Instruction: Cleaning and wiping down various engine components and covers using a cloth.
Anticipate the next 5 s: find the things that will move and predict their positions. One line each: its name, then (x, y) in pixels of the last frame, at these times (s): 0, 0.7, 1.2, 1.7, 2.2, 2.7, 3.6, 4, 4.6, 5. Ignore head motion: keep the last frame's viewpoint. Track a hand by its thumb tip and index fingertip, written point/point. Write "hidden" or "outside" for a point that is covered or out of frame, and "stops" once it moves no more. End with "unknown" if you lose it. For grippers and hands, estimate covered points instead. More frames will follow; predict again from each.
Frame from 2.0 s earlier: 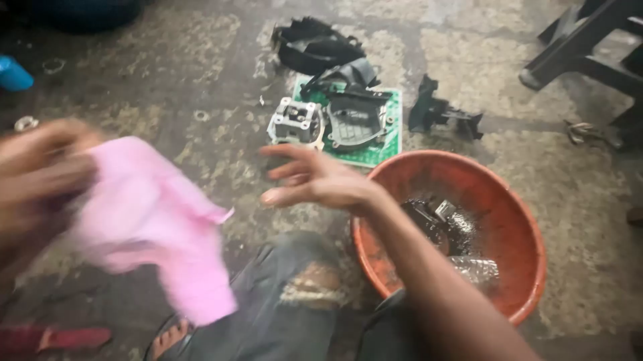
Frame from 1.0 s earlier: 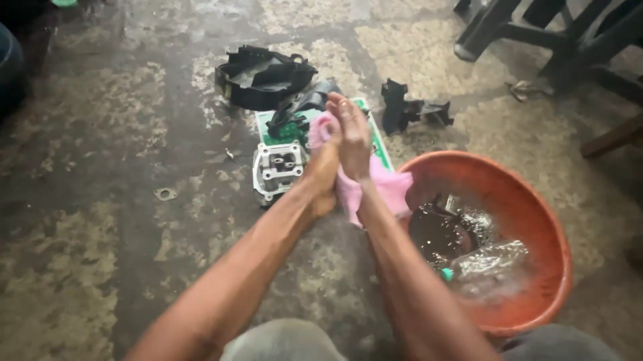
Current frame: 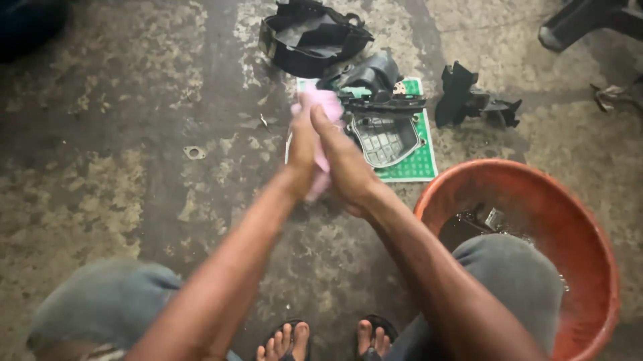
pink cloth: (320, 125) (327, 161) (371, 142) (323, 144) (332, 177) (339, 133) (328, 126) (390, 114) (321, 159) (311, 156)
finned metal cylinder head: (322, 159) (322, 159) (322, 159) (322, 159) (322, 159) (322, 159) (322, 159) (322, 159) (322, 158) (321, 175)
left hand: (299, 100)/(329, 116) (344, 213)/(344, 206) (309, 116)/(334, 131) (290, 115)/(323, 131) (311, 112)/(358, 148) (330, 112)/(347, 128) (321, 120)/(337, 117) (352, 84)/(367, 112) (316, 174)/(303, 142) (314, 177)/(302, 158)
right hand: (320, 112)/(290, 119) (329, 169)/(321, 181) (384, 117)/(363, 127) (320, 165)/(311, 153) (349, 140)/(328, 162) (333, 128)/(316, 145) (316, 169)/(309, 158) (410, 94)/(393, 99) (335, 147)/(340, 131) (316, 134)/(319, 139)

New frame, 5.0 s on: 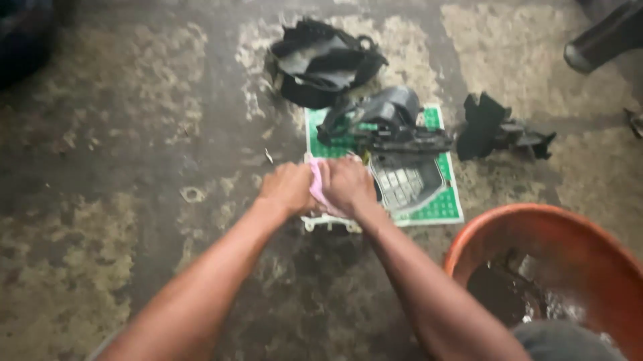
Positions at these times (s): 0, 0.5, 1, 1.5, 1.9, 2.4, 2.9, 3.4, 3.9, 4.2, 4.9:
pink cloth: (318, 186) (323, 165) (339, 175) (330, 173) (333, 172) (340, 169) (399, 174) (398, 194) (364, 167) (343, 162) (345, 137)
finned metal cylinder head: (330, 204) (313, 200) (319, 195) (322, 195) (327, 193) (324, 187) (314, 174) (314, 161) (323, 188) (315, 170) (312, 166)
left hand: (323, 213)/(308, 188) (320, 193)/(325, 147) (323, 188)/(307, 131) (323, 198)/(316, 156) (318, 192)/(321, 154) (329, 190)/(342, 119) (316, 176)/(308, 161) (284, 149)/(302, 150) (298, 184)/(310, 181) (319, 148)/(315, 155) (325, 155)/(288, 154)
right hand: (323, 161)/(326, 164) (321, 162)/(333, 147) (335, 168)/(332, 159) (331, 167)/(340, 151) (330, 156)/(347, 152) (338, 152)/(341, 150) (415, 156)/(408, 160) (433, 170)/(405, 173) (379, 170)/(371, 170) (353, 163)/(351, 171) (359, 128)/(355, 143)

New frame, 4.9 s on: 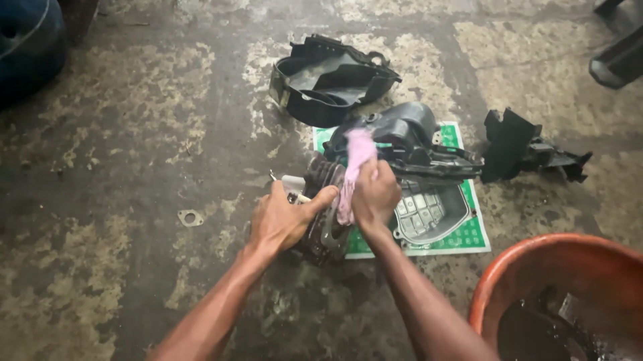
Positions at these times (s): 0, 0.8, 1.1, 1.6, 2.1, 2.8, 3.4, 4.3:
pink cloth: (356, 170) (342, 207) (334, 211) (333, 221) (337, 220) (331, 209) (354, 212) (322, 201)
finned metal cylinder head: (316, 208) (312, 213) (306, 212) (308, 217) (312, 223) (305, 224) (315, 228) (302, 228)
left hand: (332, 194)/(290, 190) (326, 201)/(284, 196) (311, 200)/(278, 200) (309, 205)/(278, 203) (322, 213)/(280, 202) (295, 208)/(286, 214) (295, 207)/(299, 221) (296, 206)/(298, 221)
right hand: (371, 161)/(367, 177) (352, 193)/(359, 190) (325, 244)/(332, 221) (326, 216)/(329, 216) (340, 241)/(338, 230) (324, 220)/(331, 206) (354, 220)/(354, 207) (316, 220)/(312, 207)

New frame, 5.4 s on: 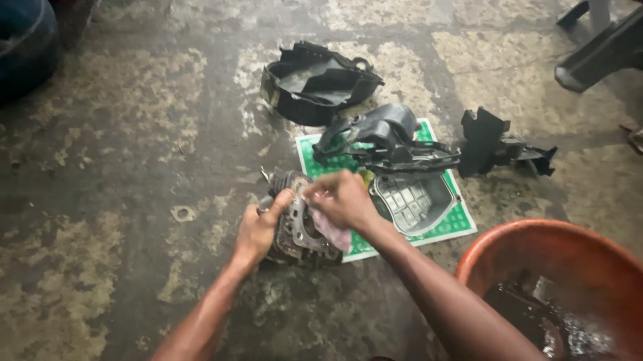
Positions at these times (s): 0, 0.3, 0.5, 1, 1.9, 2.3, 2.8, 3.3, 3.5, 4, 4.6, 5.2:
pink cloth: (332, 223) (323, 202) (327, 224) (323, 213) (329, 271) (325, 261) (337, 237) (349, 229) (328, 199) (332, 195) (323, 257) (327, 266)
left hand: (287, 195)/(288, 213) (284, 195)/(287, 209) (285, 195)/(289, 207) (287, 196)/(288, 204) (283, 198)/(270, 207) (283, 196)/(266, 212) stops
right hand: (309, 198)/(307, 191) (310, 207)/(299, 198) (309, 193)/(309, 185) (309, 187)/(310, 181) (318, 255)/(325, 250) (317, 236)/(321, 237) (354, 215)/(350, 205) (376, 221)/(358, 207) (333, 208)/(333, 183) (337, 207)/(337, 195) (322, 248)/(327, 253) (336, 254)/(343, 255)

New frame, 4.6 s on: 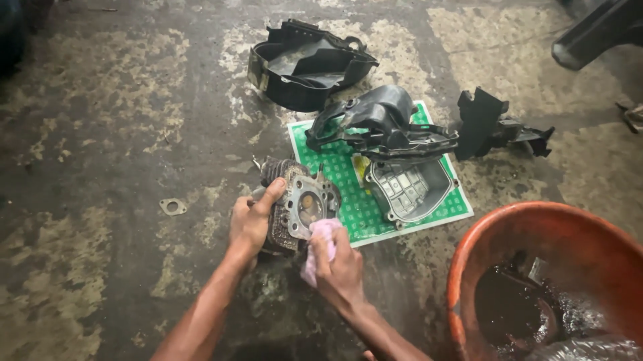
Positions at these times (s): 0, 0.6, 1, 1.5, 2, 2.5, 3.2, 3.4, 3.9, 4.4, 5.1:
pink cloth: (320, 246) (325, 253) (330, 247) (290, 188) (274, 210) (287, 221) (286, 167) (297, 177) (323, 178) (324, 197) (317, 202)
finned metal cylinder head: (298, 208) (297, 208) (296, 210) (281, 211) (300, 196) (304, 199) (292, 213) (295, 208) stops
left hand: (279, 186)/(264, 200) (276, 185)/(262, 203) (278, 185)/(266, 201) (268, 182)/(261, 205) (264, 187)/(257, 203) (275, 186)/(256, 202) (271, 183)/(263, 201) stops
right hand: (318, 237)/(324, 241) (333, 242)/(340, 242) (345, 233)/(353, 238) (281, 187)/(295, 185) (267, 208)/(276, 201) (280, 225)/(288, 211) (286, 151)/(299, 156) (296, 165)/(305, 167) (328, 162)/(336, 165) (326, 178)/(338, 179) (326, 219)/(318, 204)

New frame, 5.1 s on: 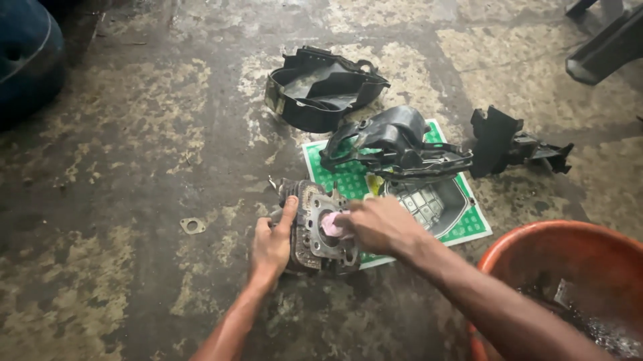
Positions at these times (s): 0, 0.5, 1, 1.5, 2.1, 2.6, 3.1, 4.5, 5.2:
pink cloth: (334, 224) (341, 257) (351, 206) (322, 235) (368, 225) (362, 233) (398, 245) (398, 217) (436, 204)
finned metal cylinder head: (316, 228) (310, 229) (317, 232) (304, 229) (307, 230) (307, 230) (313, 233) (380, 236) (382, 255)
left hand: (291, 203)/(275, 222) (288, 205)/(277, 225) (290, 206)/(275, 225) (286, 207)/(273, 229) (347, 222)/(324, 187) (391, 259)/(389, 259) (312, 224)/(307, 235) (373, 272)/(403, 191) (415, 201)/(394, 170)
right hand: (343, 241)/(335, 226) (333, 233)/(335, 244) (361, 210)/(362, 207) (339, 219)/(331, 215) (371, 238)/(358, 216) (387, 214)/(352, 228) (416, 205)/(403, 219) (401, 235)/(406, 213) (437, 198)/(422, 198)

